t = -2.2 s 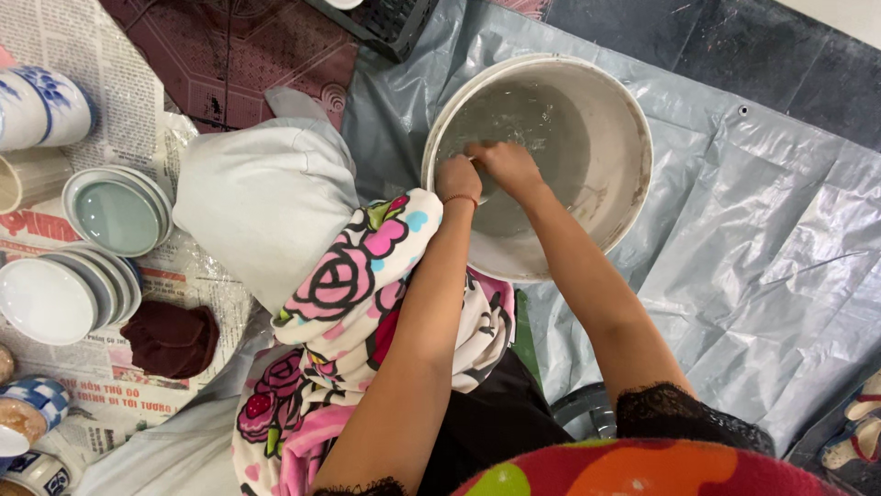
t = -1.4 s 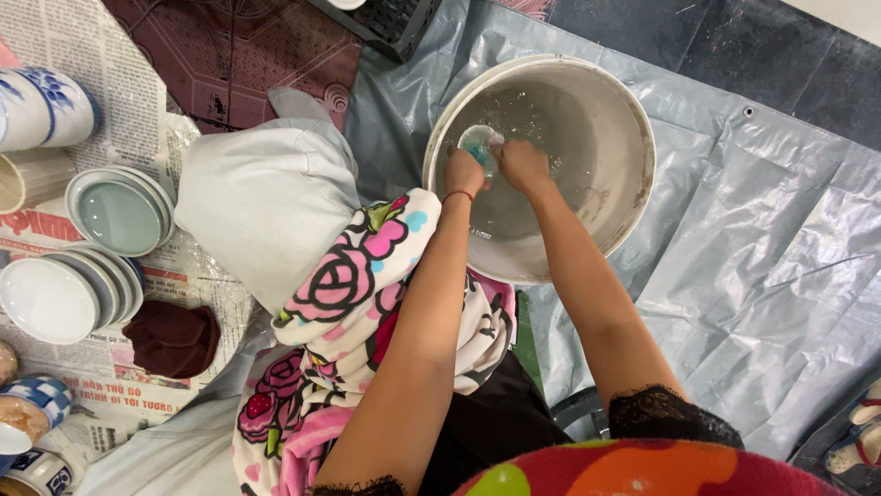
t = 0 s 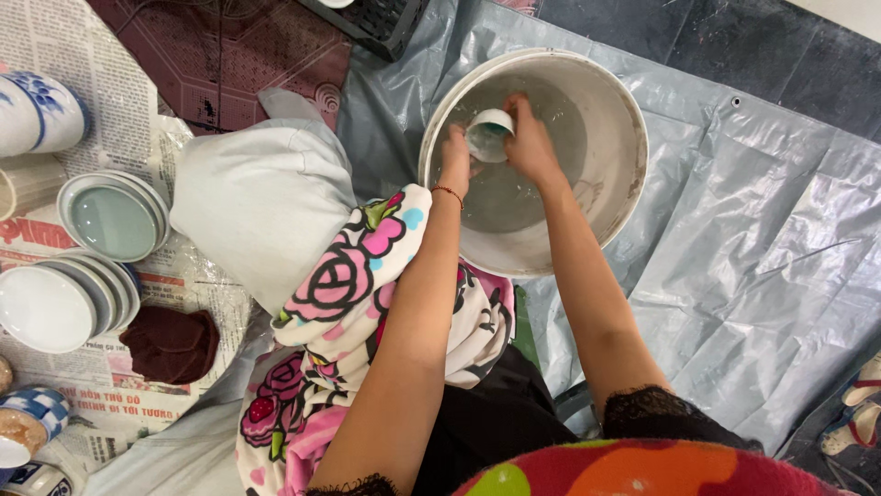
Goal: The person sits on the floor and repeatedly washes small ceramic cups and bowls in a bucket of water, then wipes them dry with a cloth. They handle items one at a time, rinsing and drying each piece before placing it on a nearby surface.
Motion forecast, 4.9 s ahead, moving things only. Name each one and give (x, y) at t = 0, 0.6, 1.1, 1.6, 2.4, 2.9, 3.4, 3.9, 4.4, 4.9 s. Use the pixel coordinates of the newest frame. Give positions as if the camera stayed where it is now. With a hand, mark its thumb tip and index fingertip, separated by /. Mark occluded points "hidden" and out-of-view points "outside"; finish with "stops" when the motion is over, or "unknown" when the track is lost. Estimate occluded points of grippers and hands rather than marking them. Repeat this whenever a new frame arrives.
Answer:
small white cup with teal center: (489, 135) (512, 146) (506, 145) (527, 144) (481, 165) (142, 425) (176, 452) (178, 450) outside (113, 446)
dark maroon cloth: (171, 344) (171, 344) (171, 344) (171, 344) (171, 344) (220, 339) (228, 330) (223, 330) (170, 372) (188, 366)
left hand: (456, 127)/(470, 128) (487, 113)/(515, 109) (476, 121)/(497, 118) (508, 125)/(516, 118) (367, 382)/(334, 365) (160, 456)/(98, 449) (130, 448)/(132, 421) (142, 464)/(132, 435) outside (93, 479)/(95, 431)
right hand: (508, 135)/(506, 99) (512, 147)/(511, 131) (511, 136)/(515, 125) (538, 154)/(544, 127) (476, 195)/(474, 182) (157, 439)/(133, 410) (180, 454)/(142, 438) (185, 442)/(150, 442) outside outside

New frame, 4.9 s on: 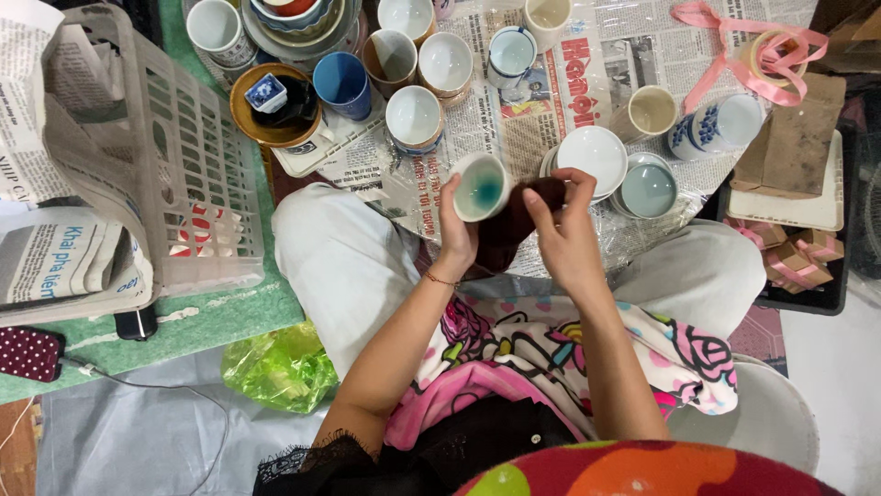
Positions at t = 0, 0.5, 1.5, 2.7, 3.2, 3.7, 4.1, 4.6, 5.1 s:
small white cup with teal center: (479, 187) (498, 223) (528, 223) (522, 280) (543, 239) (537, 222) (528, 220) (531, 228) (533, 244)
dark maroon cloth: (516, 220) (525, 188) (537, 256) (556, 241) (591, 222) (585, 218) (576, 219) (568, 230) (568, 247)
left hand: (452, 176)/(482, 169) (479, 180)/(516, 174) (525, 218)/(541, 196) (539, 203)/(572, 211) (509, 210)/(563, 201) (521, 239)/(531, 216) (537, 234)/(543, 231) (525, 248)/(543, 231) (532, 252)/(547, 226)
right hand: (531, 193)/(557, 173) (568, 244)/(583, 195) (556, 221)/(539, 224) (538, 264)/(548, 238) (570, 230)/(603, 200) (566, 223)/(596, 203) (554, 225)/(586, 198) (558, 243)/(573, 221) (556, 259)/(568, 242)

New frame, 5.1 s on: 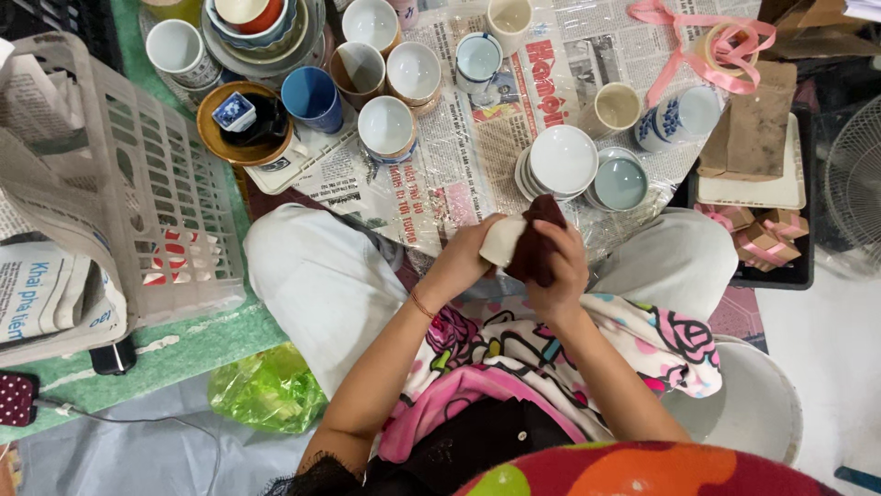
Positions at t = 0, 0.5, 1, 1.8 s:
small white cup with teal center: (504, 240) (493, 232) (492, 250) (472, 198)
dark maroon cloth: (538, 241) (526, 237) (512, 217) (500, 235)
left hand: (504, 248)/(516, 221) (495, 244)/(505, 214) (472, 233)/(486, 211) (462, 200)/(470, 196)
right hand: (527, 254)/(538, 237) (507, 266)/(533, 254) (509, 226)/(520, 197) (500, 248)/(516, 208)

